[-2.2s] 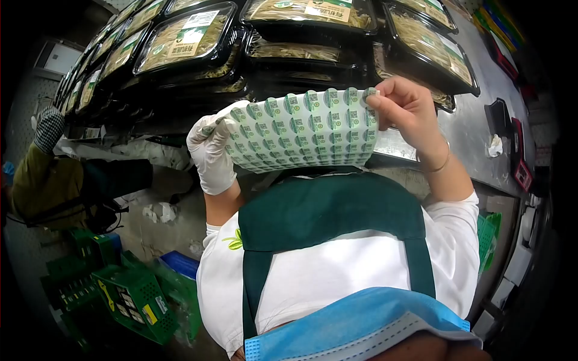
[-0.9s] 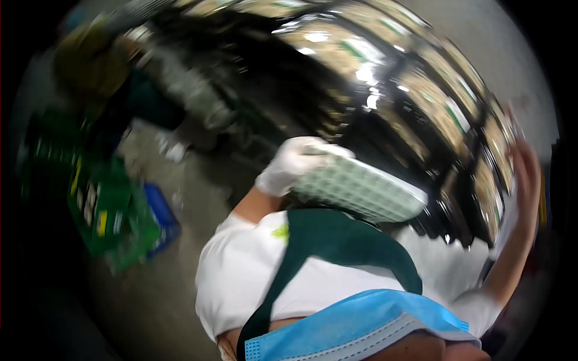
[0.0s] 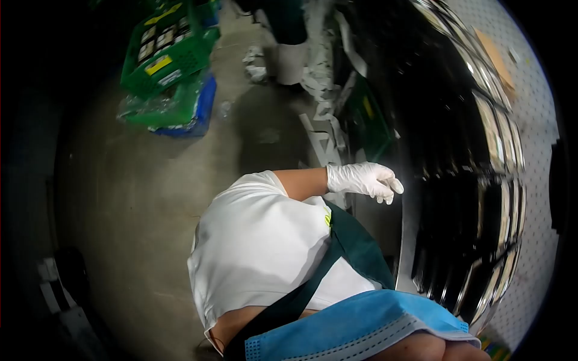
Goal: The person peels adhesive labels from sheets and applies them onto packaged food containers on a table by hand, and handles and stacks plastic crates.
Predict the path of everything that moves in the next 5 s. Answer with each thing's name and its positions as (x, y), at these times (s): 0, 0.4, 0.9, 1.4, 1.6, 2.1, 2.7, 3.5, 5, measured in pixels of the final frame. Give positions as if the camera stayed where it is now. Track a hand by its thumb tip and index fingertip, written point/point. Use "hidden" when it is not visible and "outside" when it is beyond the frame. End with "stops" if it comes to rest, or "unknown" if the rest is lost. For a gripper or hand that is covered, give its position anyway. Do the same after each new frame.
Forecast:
long strip of white printed labels: hidden hidden hidden hidden hidden hidden hidden (335, 30) outside
left hand: (390, 196)/(398, 191) (220, 100)/(225, 95) (181, 45)/(171, 37) (192, 30)/(188, 36) (173, 44)/(172, 51) (190, 21)/(186, 27) (221, 6)/(219, 5) (271, 24)/(269, 25) (274, 7)/(274, 12)
right hand: (398, 256)/(397, 254) (337, 210)/(337, 214) (285, 107)/(291, 107) (290, 67)/(296, 70) (292, 63)/(297, 65) (270, 21)/(274, 22) (314, 28)/(320, 30) (339, 32)/(342, 33) outside

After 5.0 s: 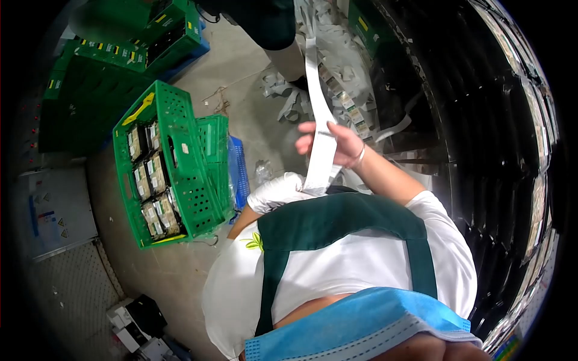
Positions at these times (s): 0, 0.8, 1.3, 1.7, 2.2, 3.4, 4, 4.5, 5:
long strip of white printed labels: (321, 153) (294, 274) (349, 334) outside outside outside outside outside outside
left hand: (318, 197)/(319, 197) (228, 295)/(283, 268) (363, 348)/(373, 341) outside outside outside outside outside outside
right hand: (331, 120)/(299, 128) (294, 283)/(290, 276) (332, 331)/(334, 328) outside outside outside outside outside outside

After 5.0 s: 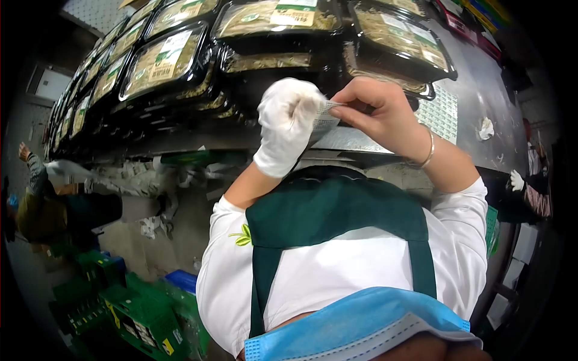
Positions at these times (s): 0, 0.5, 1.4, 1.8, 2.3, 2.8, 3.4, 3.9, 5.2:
long strip of white printed labels: (322, 122) (334, 81) (281, 111) (272, 118) (256, 129) (255, 130) (206, 140) (190, 177) (250, 126)
small white printed label: (329, 109) outside hidden hidden hidden hidden hidden hidden outside
small white printed label: hidden hidden hidden hidden hidden hidden hidden (194, 159) outside
left hand: (324, 102)/(314, 95) (330, 108)/(322, 105) (284, 128)/(280, 122) (275, 138)/(272, 128) (250, 142)/(251, 141) (247, 137)/(250, 150) (182, 136)/(200, 131) (164, 151)/(189, 146) (246, 126)/(248, 111)
right hand: (335, 111)/(338, 105) outside outside outside outside outside (230, 60)/(211, 38) (200, 162)/(187, 150) outside

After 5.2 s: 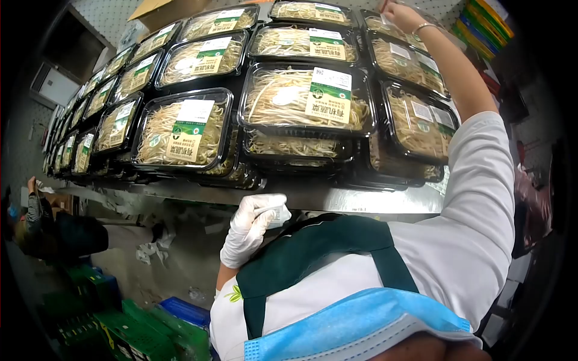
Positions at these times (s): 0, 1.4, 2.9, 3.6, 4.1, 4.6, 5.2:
long strip of white printed labels: (278, 216) (228, 234) (174, 200) (139, 213) (124, 218) (104, 200) (111, 188)
left hand: (274, 215)/(276, 201) (226, 232)/(228, 224) (171, 191)/(169, 179) (133, 212)/(142, 201) (123, 216)/(122, 210) (108, 204)/(108, 200) (109, 186)/(110, 178)
right hand: (385, 15)/(389, 14) (284, 70)/(297, 64) outside (136, 114)/(151, 95) (151, 118)/(163, 108) (109, 193)/(100, 189) (152, 76)/(158, 67)

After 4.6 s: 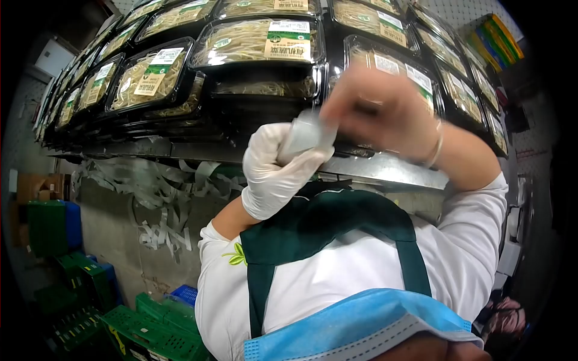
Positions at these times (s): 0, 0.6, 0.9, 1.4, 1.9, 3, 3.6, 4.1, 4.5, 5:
long strip of white printed labels: (304, 137) (299, 121) (290, 101) (270, 123) (164, 176) (156, 149) (131, 121) (119, 137) (83, 178) (81, 175)
small white printed label: hidden hidden hidden hidden (164, 91) (251, 28) (251, 28) (251, 28) hidden hidden
small white printed label: hidden hidden hidden hidden hidden hidden (187, 1) outside hidden hidden
small white printed label: hidden hidden hidden hidden hidden hidden hidden hidden (81, 168) (135, 70)
left hand: (314, 146)/(312, 139) (295, 117)/(301, 104) (302, 97)/(295, 78) (275, 121)/(273, 105) (173, 180)/(167, 164) (153, 149)/(152, 138) (131, 127)/(130, 117) (121, 139)/(114, 117) (85, 175)/(87, 169) (81, 168)/(81, 155)
right hand: (336, 125)/(331, 112) (346, 11)/(345, 5) outside outside (165, 82)/(168, 73) outside (181, 7)/(185, 6) outside (85, 175)/(80, 164) (161, 47)/(173, 38)

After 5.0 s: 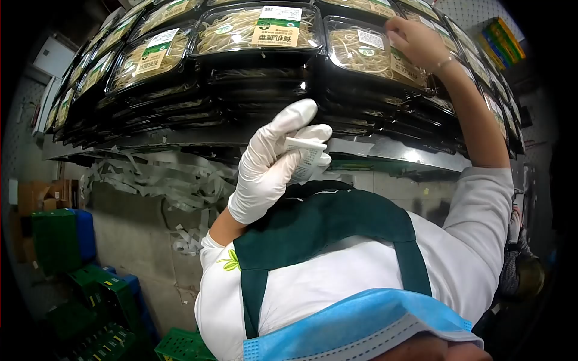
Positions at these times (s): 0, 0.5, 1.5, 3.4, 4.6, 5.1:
long strip of white printed labels: (305, 157) (300, 116) (271, 93) (147, 106) (145, 104) (99, 152)
small white printed label: hidden outside (354, 1) hidden hidden hidden
left hand: (305, 144)/(306, 119) (304, 118)/(300, 103) (271, 95)/(266, 86) (146, 105)/(152, 88) (143, 107)/(140, 93) (97, 147)/(98, 138)
right hand: (389, 33)/(391, 29) outside outside outside outside (124, 86)/(131, 52)

